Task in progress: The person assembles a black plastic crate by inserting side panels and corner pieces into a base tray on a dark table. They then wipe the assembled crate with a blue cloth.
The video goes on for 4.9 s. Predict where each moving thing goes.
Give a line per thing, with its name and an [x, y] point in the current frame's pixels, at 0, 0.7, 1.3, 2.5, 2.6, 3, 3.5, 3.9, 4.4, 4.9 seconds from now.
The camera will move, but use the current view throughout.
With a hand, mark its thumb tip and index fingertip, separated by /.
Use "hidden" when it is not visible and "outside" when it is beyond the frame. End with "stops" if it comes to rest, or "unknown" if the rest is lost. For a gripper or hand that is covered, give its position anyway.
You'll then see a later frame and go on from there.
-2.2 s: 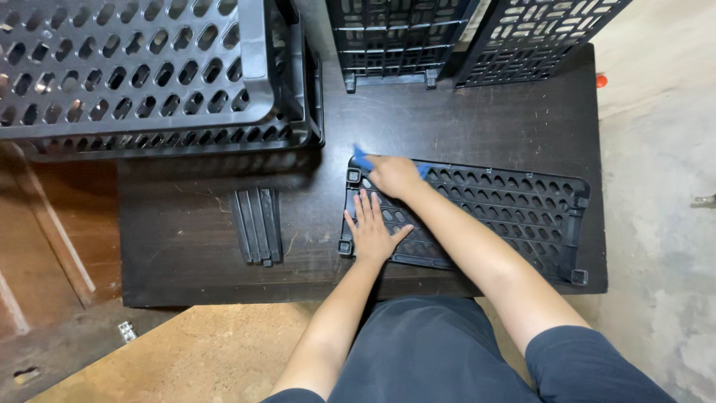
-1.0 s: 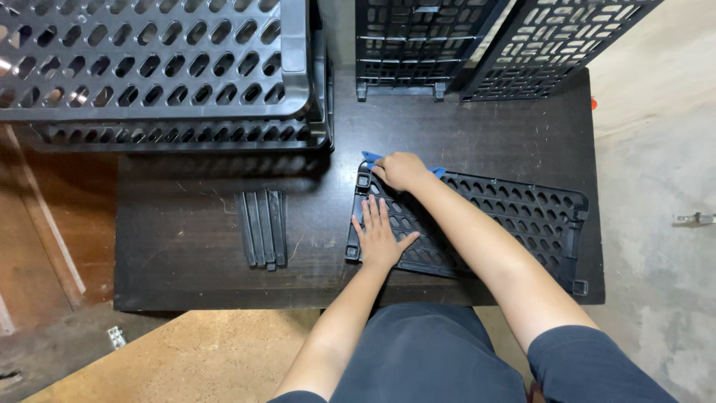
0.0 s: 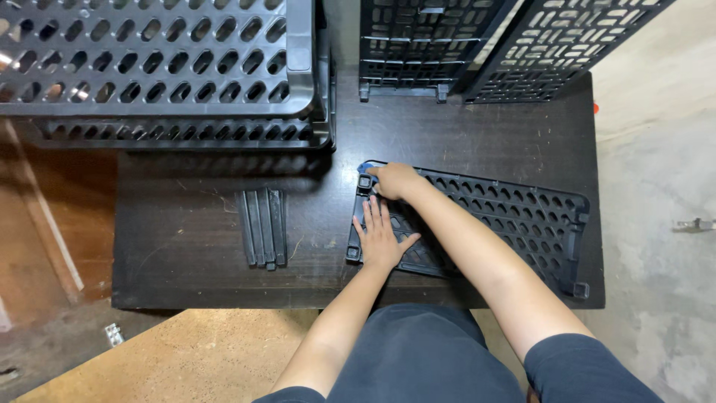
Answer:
blue cloth: [367, 168] [367, 167] [381, 184] [373, 166] [375, 165] [411, 173] [367, 167] [394, 169] [448, 180] [442, 178]
right hand: [378, 188]/[368, 171] [376, 188]/[369, 170] [380, 196]/[378, 181] [382, 181]/[376, 163] [383, 178]/[379, 163] [412, 184]/[417, 178] [374, 182]/[371, 163] [396, 183]/[399, 170] [449, 193]/[451, 177] [443, 190]/[445, 178]

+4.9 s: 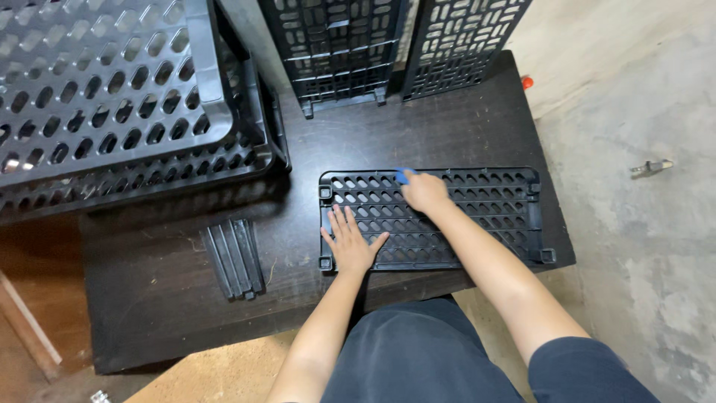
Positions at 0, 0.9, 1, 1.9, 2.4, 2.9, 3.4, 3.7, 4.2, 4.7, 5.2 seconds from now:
blue cloth: [403, 177] [454, 176] [459, 178] [455, 169] [498, 163] [500, 167] [515, 162] [530, 172] [538, 198] [538, 200] [532, 202]
left hand: [388, 235]/[343, 207] [394, 235]/[350, 206] [395, 235]/[352, 206] [430, 219]/[408, 187] [428, 217]/[406, 187] unknown
right hand: [405, 187]/[405, 176] [461, 192]/[455, 174] [467, 195]/[461, 176] [458, 180]/[466, 169] [506, 176]/[502, 162] [497, 177]/[504, 172] [522, 171]/[519, 160] [527, 188]/[531, 174] [523, 188]/[523, 178] stops

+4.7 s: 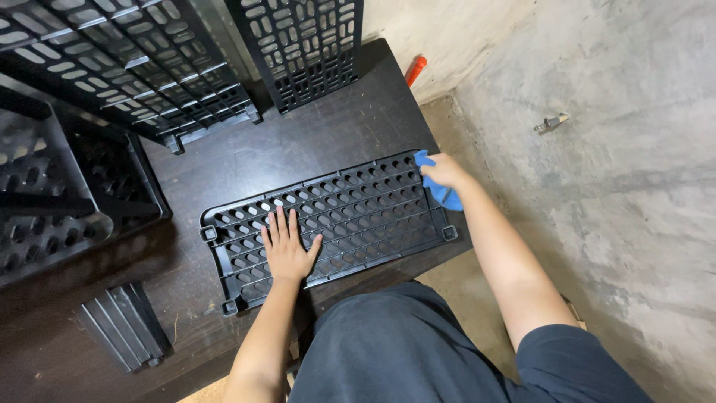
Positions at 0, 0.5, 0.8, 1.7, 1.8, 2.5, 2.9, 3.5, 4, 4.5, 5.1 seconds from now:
blue cloth: [439, 186] [435, 188] [420, 160] [407, 146] [395, 152] [250, 207] [271, 207] [397, 173] [425, 187] [426, 188] [432, 193]
left hand: [321, 236]/[290, 209] [320, 236]/[290, 209] [320, 233]/[289, 207] [319, 231]/[288, 205] [320, 230]/[289, 205] [318, 239]/[295, 213] [317, 236]/[286, 215] [313, 232]/[276, 209] [313, 232]/[276, 210] [316, 228]/[287, 205] [389, 219]/[381, 186]
right hand: [422, 171]/[423, 165] [419, 172]/[425, 169] [414, 164]/[421, 151] [400, 164]/[407, 150] [382, 170]/[394, 156] [260, 225]/[253, 209] [280, 220]/[271, 208] [398, 185]/[403, 177] [424, 184]/[425, 179] [421, 185]/[427, 186] [427, 187]/[424, 180]

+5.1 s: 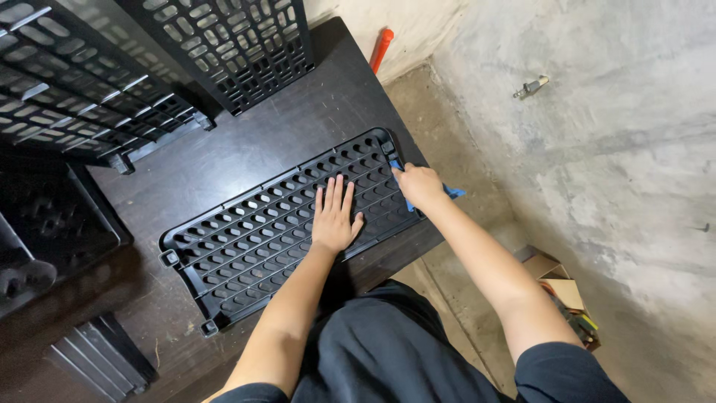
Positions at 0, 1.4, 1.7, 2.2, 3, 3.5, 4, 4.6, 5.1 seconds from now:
blue cloth: [405, 182] [412, 206] [435, 193] [408, 195] [401, 182] [401, 182] [401, 180] [417, 204] [430, 190]
right hand: [399, 177]/[396, 169] [397, 194]/[407, 191] [405, 188]/[410, 190] [400, 184]/[415, 183] [396, 169]/[405, 169] [397, 169]/[403, 162] [395, 167]/[402, 163] [399, 195]/[410, 194] [406, 190]/[407, 181]

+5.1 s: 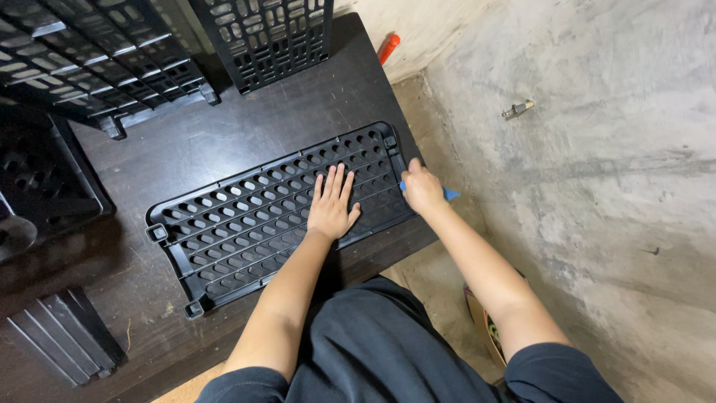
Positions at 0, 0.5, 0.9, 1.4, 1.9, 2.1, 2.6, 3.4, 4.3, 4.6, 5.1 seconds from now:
blue cloth: [431, 191] [438, 190] [430, 189] [423, 188] [445, 190] [447, 193] [418, 200] [416, 199] [425, 205] [426, 219] [422, 202]
right hand: [407, 190]/[409, 182] [410, 190]/[410, 190] [408, 189]/[407, 182] [408, 184]/[406, 173] [406, 184]/[406, 184] [407, 196]/[408, 194] [415, 199]/[418, 195] [416, 209]/[418, 204] [425, 194]/[430, 196] [416, 197]/[424, 194] [414, 198]/[420, 194]

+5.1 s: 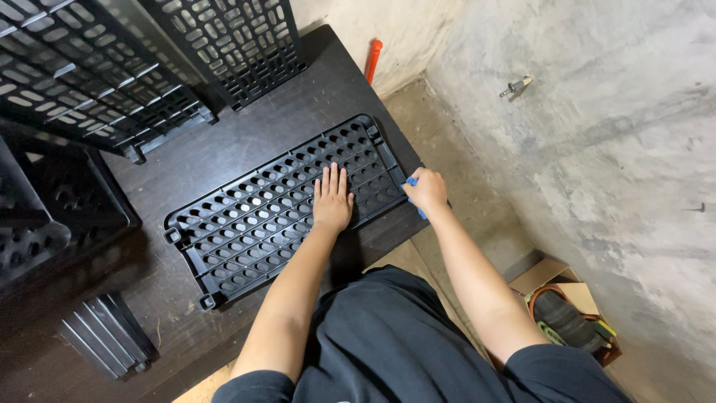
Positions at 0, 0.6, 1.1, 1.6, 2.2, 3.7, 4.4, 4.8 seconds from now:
blue cloth: [415, 189] [424, 199] [412, 182] [414, 182] [430, 192] [387, 209] [354, 225] [392, 210]
left hand: [351, 194]/[342, 168] [352, 195]/[343, 168] [352, 194]/[343, 168] [352, 194]/[343, 168] [353, 194]/[344, 168] [309, 211]/[284, 179] [312, 212]/[288, 180] [314, 212]/[290, 181]
right hand: [407, 186]/[413, 181] [405, 181]/[417, 182] [410, 185]/[417, 184] [409, 183]/[414, 181] [411, 199]/[411, 192] [365, 217]/[371, 215] [365, 223]/[361, 223] [392, 211]/[390, 208]

